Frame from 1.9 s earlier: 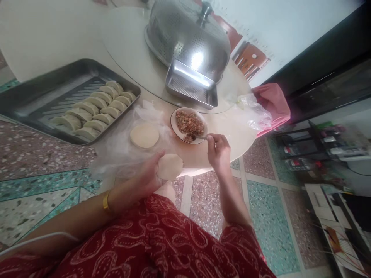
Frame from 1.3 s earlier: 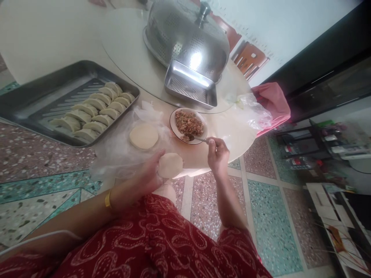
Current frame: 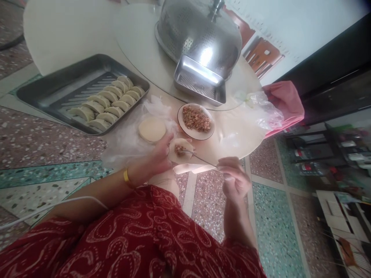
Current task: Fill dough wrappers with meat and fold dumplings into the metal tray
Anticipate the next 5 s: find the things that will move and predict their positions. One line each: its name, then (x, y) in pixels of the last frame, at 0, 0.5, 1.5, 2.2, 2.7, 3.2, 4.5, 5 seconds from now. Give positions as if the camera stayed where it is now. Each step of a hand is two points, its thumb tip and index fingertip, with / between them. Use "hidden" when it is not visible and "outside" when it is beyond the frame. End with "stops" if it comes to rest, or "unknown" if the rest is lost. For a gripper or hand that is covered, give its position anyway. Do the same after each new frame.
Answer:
metal spoon: (201, 158) (206, 133) (210, 135) (211, 133) (205, 136) (203, 138) (204, 149) (203, 157)
right hand: (227, 177)/(220, 173) (214, 140)/(208, 137) (219, 141)/(214, 140) (223, 136)/(218, 135) (215, 143)/(211, 140) (209, 144)/(204, 143) (225, 164)/(220, 160) (228, 176)/(222, 171)

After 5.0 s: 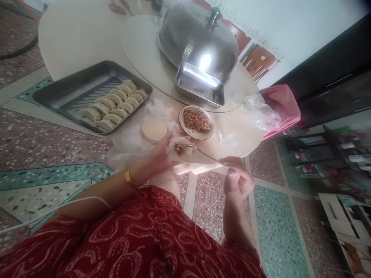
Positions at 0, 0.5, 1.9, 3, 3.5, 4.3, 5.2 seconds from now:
metal spoon: (203, 154) (196, 157) (206, 139) stops
round dumpling wrapper: (180, 150) (179, 152) (180, 172) (190, 161) (185, 166) (182, 158) (185, 155)
left hand: (173, 134)/(190, 137) (172, 134)/(190, 139) (175, 157)/(185, 161) (183, 145)/(197, 148) (177, 149)/(194, 153) (171, 136)/(193, 141) (175, 135)/(195, 139)
right hand: (226, 170)/(221, 166) (220, 178)/(213, 172) (188, 164)/(185, 167) (253, 148)/(243, 137) (209, 162)/(194, 146) (210, 171)/(196, 153) (257, 149)/(245, 137)

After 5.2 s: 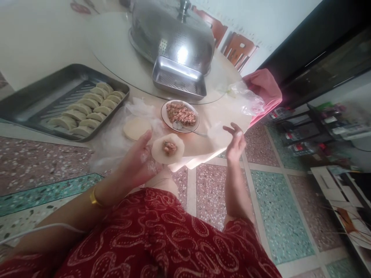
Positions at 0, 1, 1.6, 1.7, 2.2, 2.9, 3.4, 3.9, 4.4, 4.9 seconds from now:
round dumpling wrapper: (168, 149) (160, 144) (170, 145) (173, 147) (161, 153) (164, 143) (175, 146) (173, 145) (164, 144) (164, 140)
left hand: (154, 130)/(176, 132) (142, 126)/(166, 128) (156, 128)/(177, 128) (158, 129)/(179, 131) (151, 133)/(166, 144) (144, 127)/(170, 126) (160, 130)/(182, 131) (158, 132)/(182, 135) (144, 125)/(169, 127) (142, 122)/(168, 126)
right hand: (239, 133)/(228, 124) (225, 139)/(219, 127) (235, 134)/(226, 122) (228, 144)/(216, 126) (163, 163)/(149, 143) (205, 152)/(200, 137) (223, 128)/(215, 127) (175, 177)/(167, 152) (172, 182)/(161, 163) (182, 177)/(175, 157)

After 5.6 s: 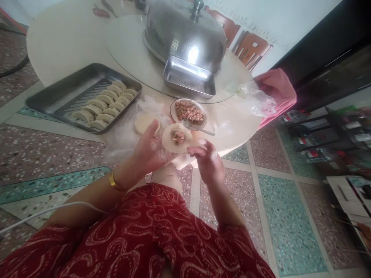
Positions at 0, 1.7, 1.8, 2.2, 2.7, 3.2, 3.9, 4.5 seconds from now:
round dumpling wrapper: (177, 138) (184, 160) (183, 160) (181, 158) (184, 162) (186, 161) (182, 158) (176, 152)
left hand: (157, 119)/(182, 124) (188, 148)/(191, 156) (188, 150)/(190, 158) (190, 158)/(183, 163) (190, 162)/(189, 164) (185, 155)/(195, 163) (179, 152)/(188, 145) (174, 150)/(173, 150)
right hand: (209, 153)/(196, 139) (182, 166)/(177, 170) (182, 168)/(177, 172) (178, 172)/(175, 173) (183, 166)/(180, 167) (184, 161)/(184, 154) (185, 158)/(180, 155) (179, 151)/(176, 147)

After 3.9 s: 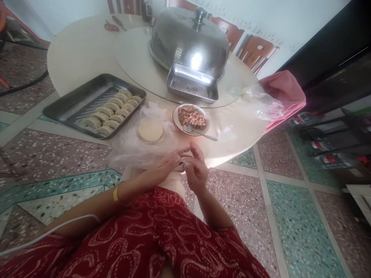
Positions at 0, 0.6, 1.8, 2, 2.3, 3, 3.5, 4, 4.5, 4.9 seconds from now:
round dumpling wrapper: (183, 164) (176, 158) (171, 153) (172, 153) (172, 153) (170, 156) (169, 156) (165, 156) (165, 156) (165, 153)
left hand: (179, 158)/(189, 151) (174, 156)/(174, 155) (165, 152)/(164, 152) (165, 158)/(166, 156) (166, 159)/(167, 159) (163, 161)/(163, 159) (163, 160)/(166, 157) (156, 153)/(159, 149) (158, 153)/(160, 156) (160, 153)/(162, 157)
right hand: (186, 164)/(180, 160) (179, 157)/(176, 152) (176, 156)/(174, 153) (176, 157)/(174, 153) (176, 156)/(174, 152) (174, 157)/(172, 154) (173, 157)/(170, 154) (173, 158)/(170, 155) (167, 159)/(164, 157) (166, 157)/(163, 147)

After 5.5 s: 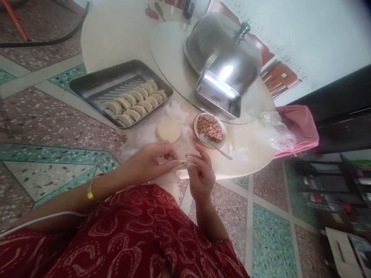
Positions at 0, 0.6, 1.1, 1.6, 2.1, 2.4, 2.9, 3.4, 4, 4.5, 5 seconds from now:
round dumpling wrapper: (184, 164) (185, 163) (188, 163) (190, 163) (184, 162) (184, 162) (189, 160) (185, 158) (179, 154) (187, 161) (185, 157)
left hand: (179, 161)/(175, 163) (181, 159)/(178, 164) (186, 160)/(184, 165) (185, 161)/(186, 163) (184, 164)/(183, 161) (184, 161)/(181, 163) (184, 159)/(185, 162) (192, 162)/(193, 150) (186, 155)/(188, 151) (189, 164)/(186, 163) (191, 163)/(186, 156)
right hand: (189, 164)/(186, 160) (185, 167)/(186, 165) (186, 166)/(189, 164) (187, 166)/(190, 161) (189, 165)/(186, 161) (189, 165)/(186, 161) (191, 164)/(188, 154) (199, 156)/(193, 139) (201, 154)/(199, 144) (199, 158)/(197, 158) (195, 157)/(190, 158)

